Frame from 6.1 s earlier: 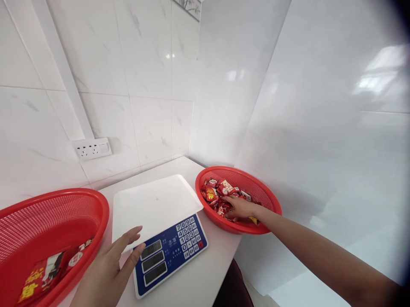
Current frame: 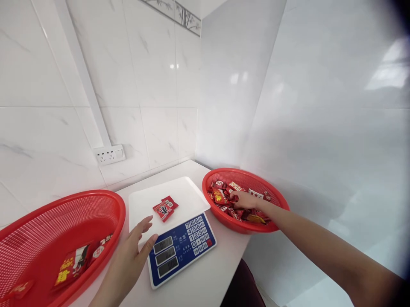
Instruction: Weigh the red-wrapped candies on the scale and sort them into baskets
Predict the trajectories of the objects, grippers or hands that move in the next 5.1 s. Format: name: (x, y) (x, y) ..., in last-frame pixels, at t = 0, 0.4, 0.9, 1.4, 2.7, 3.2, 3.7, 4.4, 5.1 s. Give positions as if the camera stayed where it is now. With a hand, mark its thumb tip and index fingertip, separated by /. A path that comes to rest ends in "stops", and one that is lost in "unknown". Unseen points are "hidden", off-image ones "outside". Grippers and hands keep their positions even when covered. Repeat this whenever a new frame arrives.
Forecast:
red packet with pale lettering: hidden (215, 183) (178, 214) stops
slim red candy packet: hidden (215, 172) (181, 192) (183, 190) hidden hidden hidden hidden hidden
small gold and red candy: hidden hidden hidden hidden hidden hidden hidden (224, 183) (168, 224)
left hand: (154, 232)/(150, 217) (154, 233)/(152, 218) (145, 233)/(144, 216) (147, 234)/(145, 217) (152, 233)/(149, 219) (152, 235)/(150, 219) (152, 235)/(150, 219) (152, 235)/(151, 220) (157, 233)/(160, 223)
right hand: (234, 207)/(229, 201) (218, 187)/(214, 181) (179, 208)/(177, 197) (181, 200)/(176, 195) unknown

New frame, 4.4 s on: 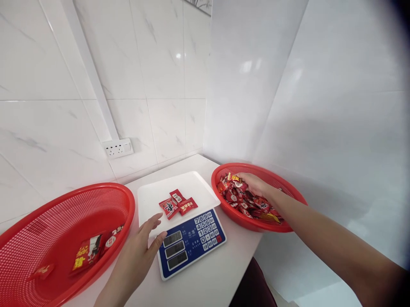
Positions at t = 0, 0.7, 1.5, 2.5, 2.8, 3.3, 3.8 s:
small gold and red candy: (234, 178) (178, 218) (188, 196) stops
dark red packet with round white logo: hidden (190, 225) (199, 195) (182, 194) stops
left hand: (161, 229)/(160, 214) (166, 229)/(169, 218) (154, 225)/(155, 214) (140, 220)/(140, 209) (143, 219)/(144, 210) (158, 223)/(157, 212) (189, 231)/(183, 211)
right hand: (235, 175)/(231, 179) (179, 215)/(174, 218) (193, 190)/(194, 193) (229, 204)/(224, 191) (244, 213)/(241, 203) (242, 214)/(238, 208) (243, 215)/(237, 209)

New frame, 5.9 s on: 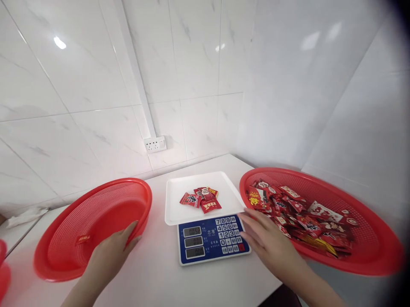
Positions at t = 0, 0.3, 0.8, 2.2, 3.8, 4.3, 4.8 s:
small red packet with white label: (199, 193) hidden hidden (197, 197) (113, 228) stops
red packet with black character: (190, 200) (190, 200) (191, 196) (130, 214) stops
small gold and red candy: (213, 191) hidden hidden hidden (152, 209) (153, 203) (153, 203)
red plastic basket: (95, 229) (121, 208) stops
left hand: (138, 234)/(139, 224) (144, 252)/(143, 235) (129, 262)/(133, 256) (132, 259)/(134, 250) unknown
right hand: (243, 231)/(238, 215) (193, 213)/(193, 193) (190, 200)/(189, 190) (194, 205)/(198, 188) (141, 212)/(142, 196) (270, 210)/(263, 197) (275, 228)/(267, 201)

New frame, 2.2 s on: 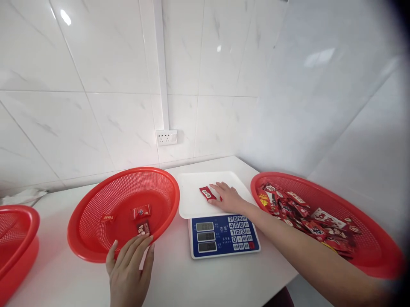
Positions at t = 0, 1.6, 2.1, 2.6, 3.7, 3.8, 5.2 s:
small red packet with white label: (207, 194) (120, 217) stops
large red packet with yellow lettering: hidden hidden hidden hidden (213, 194) (204, 197) (204, 197)
right hand: (208, 200)/(210, 185) (163, 201)/(161, 186) (284, 211)/(274, 199) (284, 229)/(275, 203) (270, 182)/(264, 180) (276, 196)/(270, 192) (279, 215)/(277, 210)

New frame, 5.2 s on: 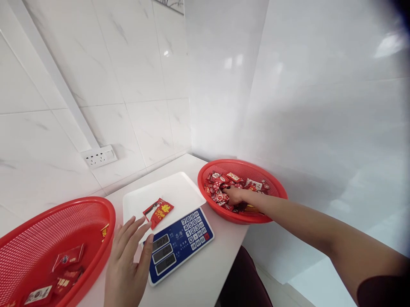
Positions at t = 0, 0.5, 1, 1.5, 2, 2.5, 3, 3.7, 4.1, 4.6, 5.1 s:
small red packet with dark emblem: hidden hidden hidden hidden (152, 223) (146, 229) (154, 222) (171, 204) stops
red packet with white flower pattern: (221, 198) (221, 185) (229, 176) (228, 168) (166, 208) (157, 213) (163, 205) (181, 186) (169, 195) (164, 197) (164, 197)
long dark red packet: hidden hidden hidden hidden (167, 236) (163, 246) (164, 247) (133, 231) (129, 244) (130, 245) (173, 263)
dark red packet with white patch: hidden hidden hidden hidden (182, 230) (174, 235) (178, 226) (193, 201) (187, 199) (192, 202) (155, 246)
small red candy packet: hidden hidden hidden hidden hidden hidden hidden hidden hidden (179, 193) (164, 222)
left hand: (150, 239)/(150, 225) (146, 241)/(147, 228) (144, 241)/(145, 226) (149, 241)/(150, 228) (146, 233)/(150, 216) (151, 234)/(145, 217) (152, 236)/(149, 215) (123, 231)/(119, 217) (125, 232)/(122, 221) (121, 232)/(122, 222) (167, 238)/(171, 226)
right hand: (223, 199)/(222, 195) (222, 188)/(221, 184) (226, 182)/(224, 174) (222, 175)/(220, 170) (160, 222)/(162, 212) (149, 228)/(148, 218) (158, 215)/(158, 207) (178, 195)/(180, 190) (172, 198)/(171, 185) (176, 199)/(176, 195) (164, 216)/(163, 211)

